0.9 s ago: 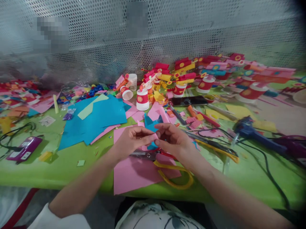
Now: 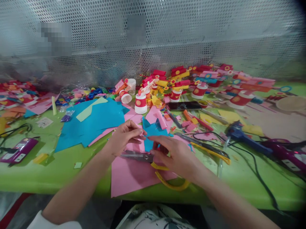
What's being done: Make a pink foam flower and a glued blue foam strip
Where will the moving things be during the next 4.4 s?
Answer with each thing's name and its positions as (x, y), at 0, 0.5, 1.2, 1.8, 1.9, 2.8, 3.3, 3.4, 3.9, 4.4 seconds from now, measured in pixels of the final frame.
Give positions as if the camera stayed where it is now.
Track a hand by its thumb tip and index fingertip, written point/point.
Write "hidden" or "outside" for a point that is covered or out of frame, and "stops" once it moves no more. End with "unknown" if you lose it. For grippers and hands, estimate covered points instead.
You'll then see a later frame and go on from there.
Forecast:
ribbed pink foam piece: hidden hidden (137, 141) hidden hidden (139, 141) (143, 144) (139, 145) (137, 139) (137, 139)
small pink foam square: (142, 134) hidden hidden hidden hidden (155, 136) (158, 138) (156, 138) (152, 134) (151, 135)
left hand: (144, 129)/(139, 131) (147, 135)/(141, 137) (140, 139)/(140, 138) (149, 134)/(137, 145) (149, 133)/(140, 144) (154, 139)/(153, 136) (155, 143)/(155, 136) (154, 141)/(154, 138) (153, 135)/(149, 135) (152, 136)/(149, 135)

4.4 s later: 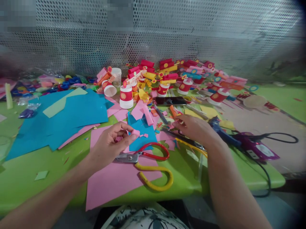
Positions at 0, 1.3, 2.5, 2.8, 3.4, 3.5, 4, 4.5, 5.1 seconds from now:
ribbed pink foam piece: hidden (167, 122) (174, 112) (173, 116) (166, 120) (165, 122) (167, 113) (164, 115) (155, 122)
small pink foam square: (136, 133) (136, 133) (132, 129) (132, 131) (128, 128) (128, 127) (125, 124) (127, 124) (128, 125)
left hand: (136, 134)/(133, 133) (136, 136)/(134, 134) (133, 129)/(131, 131) (132, 130)/(130, 133) (129, 127)/(128, 131) (128, 127)/(127, 130) (126, 124)/(123, 126) (127, 124)/(126, 125) (128, 125)/(127, 126)
right hand: (175, 123)/(175, 120) (170, 125)/(163, 116) (173, 108)/(172, 110) (174, 111)/(173, 113) (166, 116)/(164, 115) (164, 117)/(163, 116) (168, 112)/(166, 111) (164, 123)/(162, 109) (154, 127)/(153, 117)

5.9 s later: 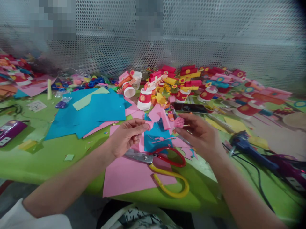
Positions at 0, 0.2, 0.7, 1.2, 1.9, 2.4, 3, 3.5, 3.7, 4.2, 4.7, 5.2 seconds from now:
ribbed pink foam piece: hidden hidden (135, 134) (133, 130) (131, 127) (143, 136) (148, 138) (140, 135) hidden hidden hidden hidden
ribbed pink foam piece: (179, 122) (184, 120) (185, 120) hidden hidden hidden hidden hidden hidden hidden hidden hidden
small pink foam square: (149, 125) (149, 125) (148, 124) (138, 123) (136, 120) (156, 133) (163, 137) (171, 135) (170, 135) (169, 141) (171, 144) (167, 145)
left hand: (150, 125)/(147, 126) (150, 125)/(147, 126) (147, 123)/(145, 126) (139, 123)/(140, 126) (137, 120)/(137, 122) (155, 134)/(156, 133) (147, 144)/(157, 134) (156, 137)/(157, 126) (156, 138)/(158, 128) (157, 141)/(159, 135) (158, 149)/(165, 147) (160, 149)/(170, 147)
right hand: (176, 130)/(178, 116) (184, 124)/(183, 113) (183, 121)/(182, 115) (201, 127)/(199, 127) (205, 132)/(201, 124) (155, 138)/(154, 130) (166, 138)/(165, 137) (172, 135)/(169, 134) (171, 136)/(169, 136) (173, 142)/(171, 142) (174, 144)/(172, 143) (169, 147)/(169, 142)

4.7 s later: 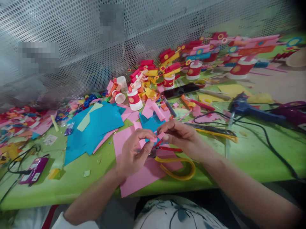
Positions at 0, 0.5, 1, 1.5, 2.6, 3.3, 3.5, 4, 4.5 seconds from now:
small pink foam square: (161, 135) (156, 138) (157, 140) (154, 137) (154, 137) (155, 136) (156, 137) (158, 138) (158, 139)
right hand: (162, 135)/(161, 134) (158, 139)/(157, 134) (159, 140)/(159, 139) (170, 133)/(166, 123) (195, 109)/(197, 107) (164, 134)/(163, 134) (164, 136)/(162, 135) (164, 138)/(161, 137) (165, 137)/(160, 138)

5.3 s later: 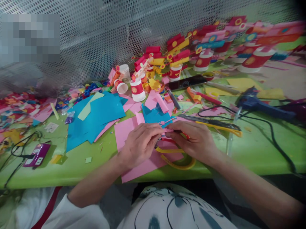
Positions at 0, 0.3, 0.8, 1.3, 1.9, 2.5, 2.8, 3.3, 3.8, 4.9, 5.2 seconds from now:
ribbed pink foam piece: hidden (168, 130) (167, 126) (182, 110) (235, 95) (206, 105) stops
small pink foam square: (163, 133) (162, 131) (158, 129) (149, 119) (148, 119) (150, 121) (151, 122) (158, 125) (144, 117) (154, 125) hidden
left hand: (160, 136)/(167, 132) (158, 136)/(167, 132) (154, 133)/(160, 128) (148, 120)/(147, 118) (148, 120)/(146, 117) (151, 122)/(149, 119) (152, 123)/(150, 120) (157, 126)/(157, 125) (145, 118)/(144, 115) (155, 126)/(154, 122) (156, 129)/(156, 123)
right hand: (169, 131)/(166, 131) (169, 129)/(164, 129) (166, 133)/(166, 122) (180, 113)/(180, 108) (233, 96)/(231, 92) (211, 108)/(207, 101) (202, 122)/(195, 121) (163, 128)/(159, 124) (171, 120)/(169, 121) (156, 129)/(155, 124) (158, 129)/(155, 123)

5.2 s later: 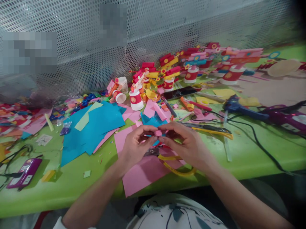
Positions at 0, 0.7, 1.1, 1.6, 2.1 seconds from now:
ribbed pink foam piece: (158, 133) (155, 132) (155, 133) (167, 129) (167, 129)
small pink foam square: hidden hidden hidden (152, 130) (143, 125)
left hand: (158, 136)/(158, 131) (161, 137)/(157, 126) (159, 137)/(156, 128) (153, 130)/(151, 126) (143, 125)/(141, 121)
right hand: (160, 136)/(157, 131) (162, 135)/(157, 133) (164, 136)/(161, 132) (203, 138)/(199, 138) (257, 128)/(248, 126)

